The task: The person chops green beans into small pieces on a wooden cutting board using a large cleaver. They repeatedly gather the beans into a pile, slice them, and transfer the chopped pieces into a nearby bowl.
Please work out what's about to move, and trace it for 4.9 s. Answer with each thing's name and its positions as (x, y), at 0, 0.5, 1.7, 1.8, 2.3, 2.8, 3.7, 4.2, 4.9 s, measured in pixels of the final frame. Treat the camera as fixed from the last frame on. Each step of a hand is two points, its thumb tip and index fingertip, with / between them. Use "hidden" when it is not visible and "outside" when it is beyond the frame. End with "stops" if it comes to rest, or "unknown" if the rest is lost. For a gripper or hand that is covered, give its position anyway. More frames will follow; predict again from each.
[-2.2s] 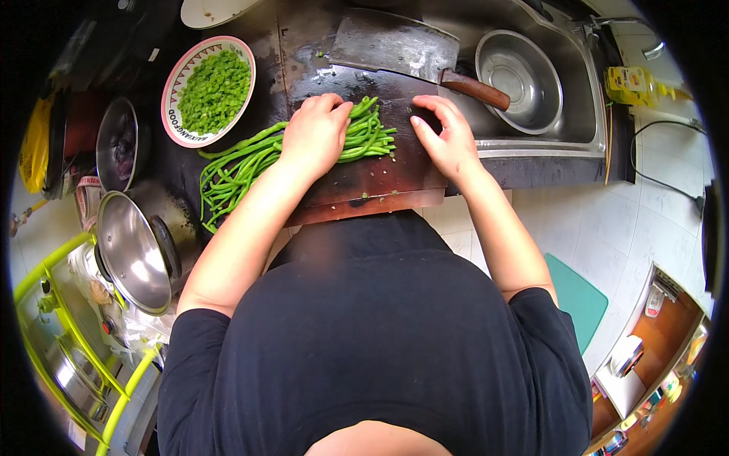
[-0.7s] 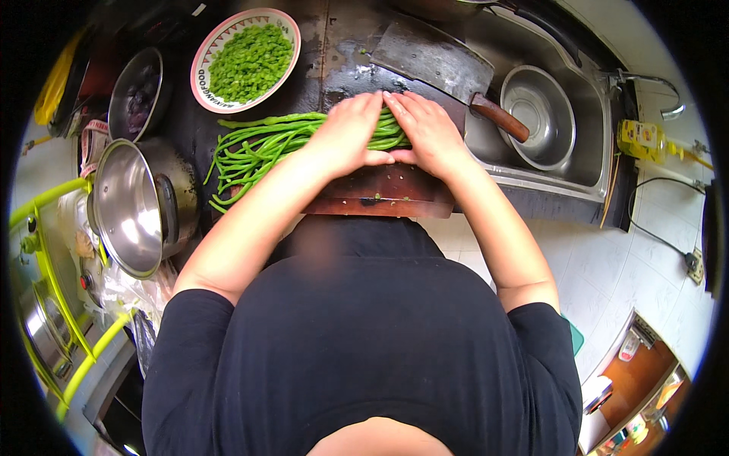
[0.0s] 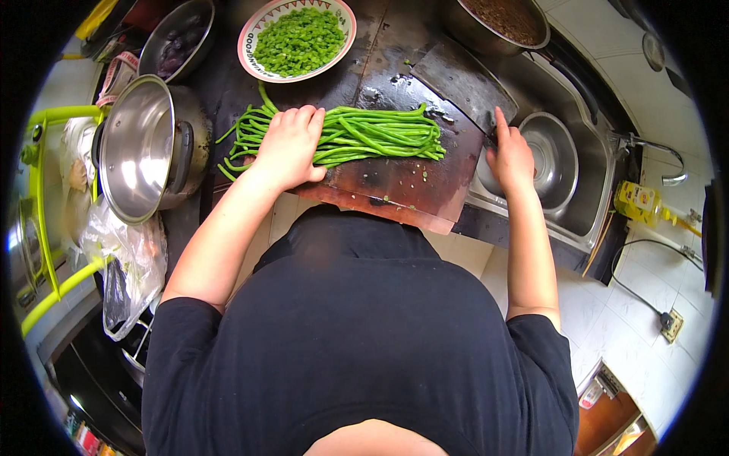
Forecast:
large cleaver with wooden handle: (467, 89) (529, 131) (350, 142) (352, 143) (347, 146) (346, 149) (513, 185) (523, 179) (507, 155)
bunch of long green beans: (336, 135) (333, 132) (327, 136) (327, 137) (324, 135) (314, 138) (376, 140) (387, 126) (394, 130)
left hand: (318, 165)/(320, 108) (309, 163)/(303, 110) (319, 148)/(320, 132) (319, 149)/(320, 132) (304, 156)/(306, 130) (311, 169)/(298, 130) (271, 118)/(272, 86) (414, 133)/(417, 96) (398, 169)/(423, 96)
right hand: (491, 154)/(498, 110) (502, 204)/(514, 182) (348, 195)/(357, 204) (348, 195)/(358, 204) (344, 207)/(355, 212) (344, 204)/(355, 212) (495, 238)/(483, 247) (515, 232)/(505, 242) (504, 207)/(498, 211)

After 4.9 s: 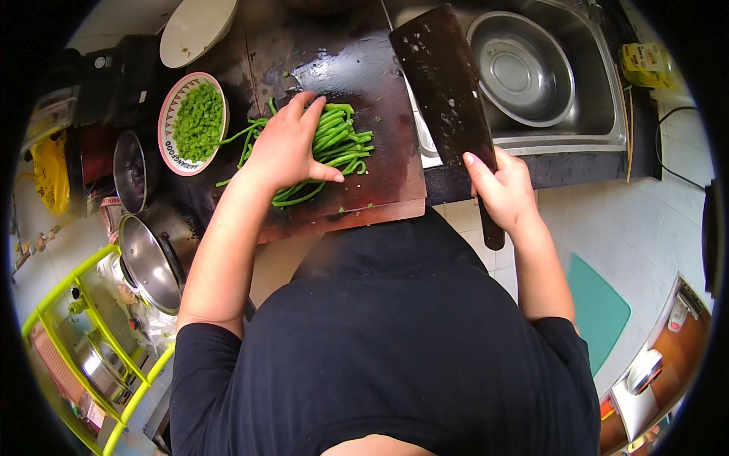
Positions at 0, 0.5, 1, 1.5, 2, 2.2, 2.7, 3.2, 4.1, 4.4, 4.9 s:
large cleaver with wooden handle: (447, 91) (363, 65) (348, 60) (357, 62) (357, 62) (357, 62) (357, 62) (357, 62) (352, 62) (354, 97) (340, 97)
bunch of long green beans: (310, 146) (307, 148) (310, 149) (301, 158) (301, 163) (301, 169) (312, 156) (306, 155) (291, 158) stops
left hand: (337, 177)/(318, 95) (333, 169)/(313, 109) (292, 116)/(289, 112) (308, 171)/(287, 123) (320, 171)/(281, 130) (343, 154)/(304, 119) (320, 131)/(313, 112) (349, 164)/(310, 113) (331, 152)/(296, 120) (333, 155)/(300, 119) (335, 157)/(305, 117)
right hand: (466, 157)/(467, 161) (417, 117)/(396, 92) (385, 101)/(374, 87) (345, 183)/(303, 121) (347, 166)/(293, 122) (347, 162)/(308, 105) (343, 110)/(347, 94) (357, 105)/(350, 88) (401, 129)/(408, 94) (398, 153)/(402, 141) (377, 149)/(390, 145)

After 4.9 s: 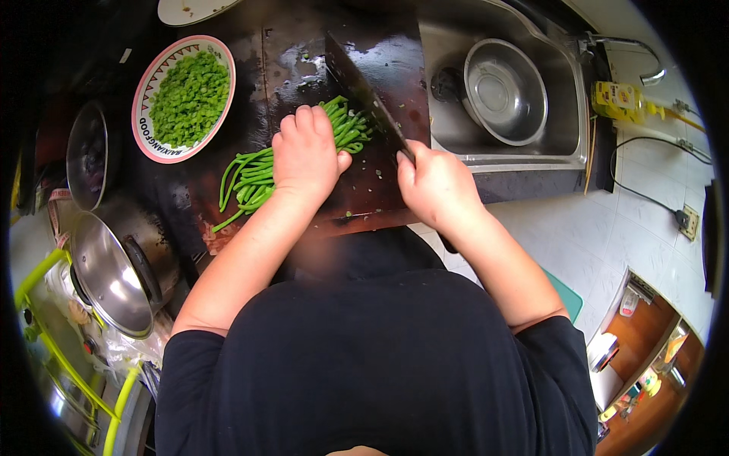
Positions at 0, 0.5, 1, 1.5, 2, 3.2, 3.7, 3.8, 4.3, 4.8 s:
large cleaver with wooden handle: (367, 97) (377, 108) (378, 105) (380, 94) (347, 105) (378, 119) (366, 100) (378, 97) (365, 115) (373, 98)
right hand: (403, 156)/(408, 153) (415, 166)/(416, 163) (416, 167)/(417, 160) (413, 151)/(412, 149) (392, 159)/(398, 160) (418, 184)/(418, 174) (397, 157)/(402, 156) (412, 165)/(412, 156) (407, 180)/(411, 176) (406, 158)/(408, 155)

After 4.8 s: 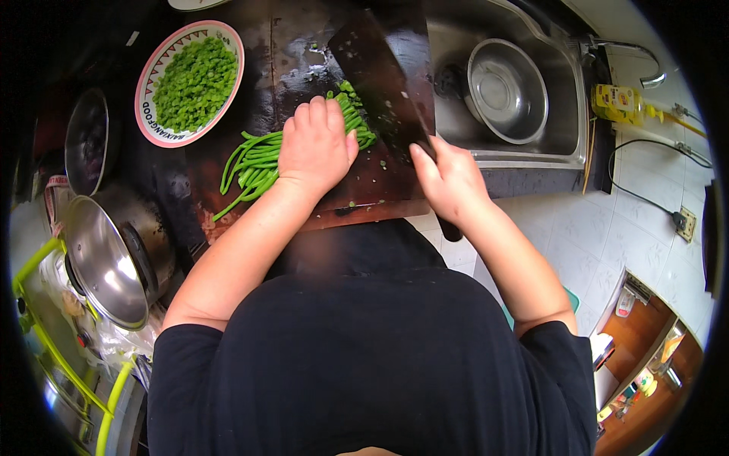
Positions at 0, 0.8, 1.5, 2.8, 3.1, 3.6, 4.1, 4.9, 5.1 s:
large cleaver with wooden handle: (382, 89) (348, 84) (353, 82) (361, 84) (373, 110) (364, 109) (342, 84) (367, 103) (372, 124)
left hand: (346, 135)/(332, 101) (345, 137)/(331, 102) (339, 153)/(318, 96) (341, 150)/(325, 101) (341, 150)/(323, 100) (341, 151)/(325, 103) (342, 152)/(323, 101) (335, 153)/(315, 111) (335, 155)/(316, 106)
right hand: (413, 148)/(414, 146) (383, 141)/(394, 149) (385, 138)/(391, 144) (391, 141)/(397, 143) (416, 182)/(415, 170) (405, 170)/(411, 173) (375, 140)/(385, 150) (407, 181)/(410, 166) (416, 196)/(416, 181)

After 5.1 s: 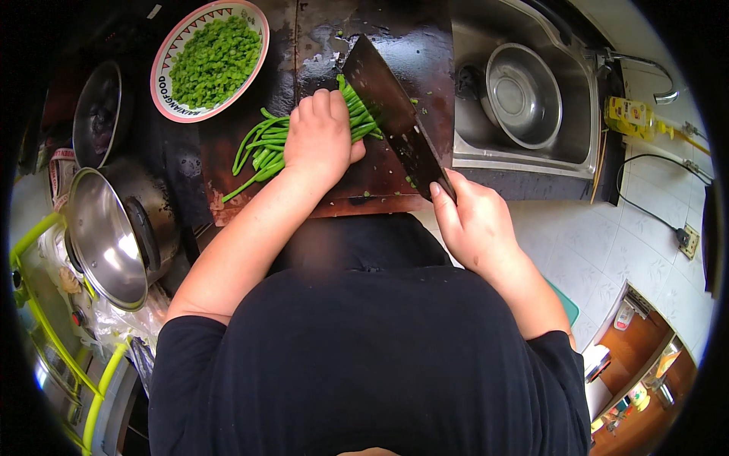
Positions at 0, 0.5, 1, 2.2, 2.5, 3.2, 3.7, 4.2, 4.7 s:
large cleaver with wooden handle: (395, 114) (373, 87) (389, 77) (381, 71) (390, 97) (375, 106) (352, 84) (360, 86) (447, 88)
right hand: (434, 189)/(435, 175) (407, 140)/(413, 149) (420, 147)/(421, 143) (408, 125)/(410, 133) (429, 172)/(430, 167) (415, 174)/(422, 174) (387, 139)/(398, 151) (396, 142)/(406, 150) (467, 130)/(459, 136)

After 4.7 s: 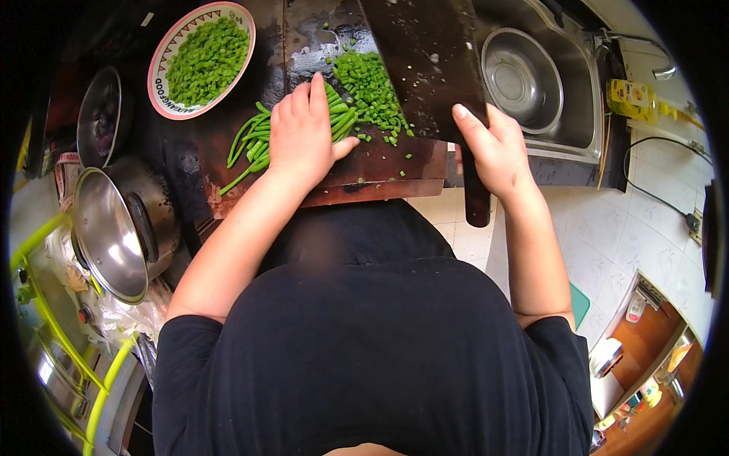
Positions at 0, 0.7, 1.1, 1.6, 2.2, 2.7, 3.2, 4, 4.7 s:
large cleaver with wooden handle: (433, 68) (453, 87) (450, 83) (448, 81) (457, 86) (452, 85) (444, 82) (433, 81) (401, 83)
bunch of long green beans: (292, 133) (303, 134) (309, 128) (309, 128) (309, 128) (309, 128) (309, 128) (304, 134) (293, 134)
left hand: (345, 135)/(324, 82) (362, 99)/(359, 89) (281, 65)/(280, 50) (310, 108)/(303, 93) (386, 125)/(394, 121) (386, 121)/(388, 116) (390, 123)/(391, 118) (311, 107)/(305, 94) (327, 109)/(306, 86)
right hand: (455, 108)/(451, 117) (476, 132)/(469, 148) (476, 132)/(471, 151) (475, 131)/(469, 149) (481, 138)/(472, 152) (477, 138)/(468, 151) (471, 137)/(462, 148) (460, 135)/(457, 147) (439, 151)/(435, 147)

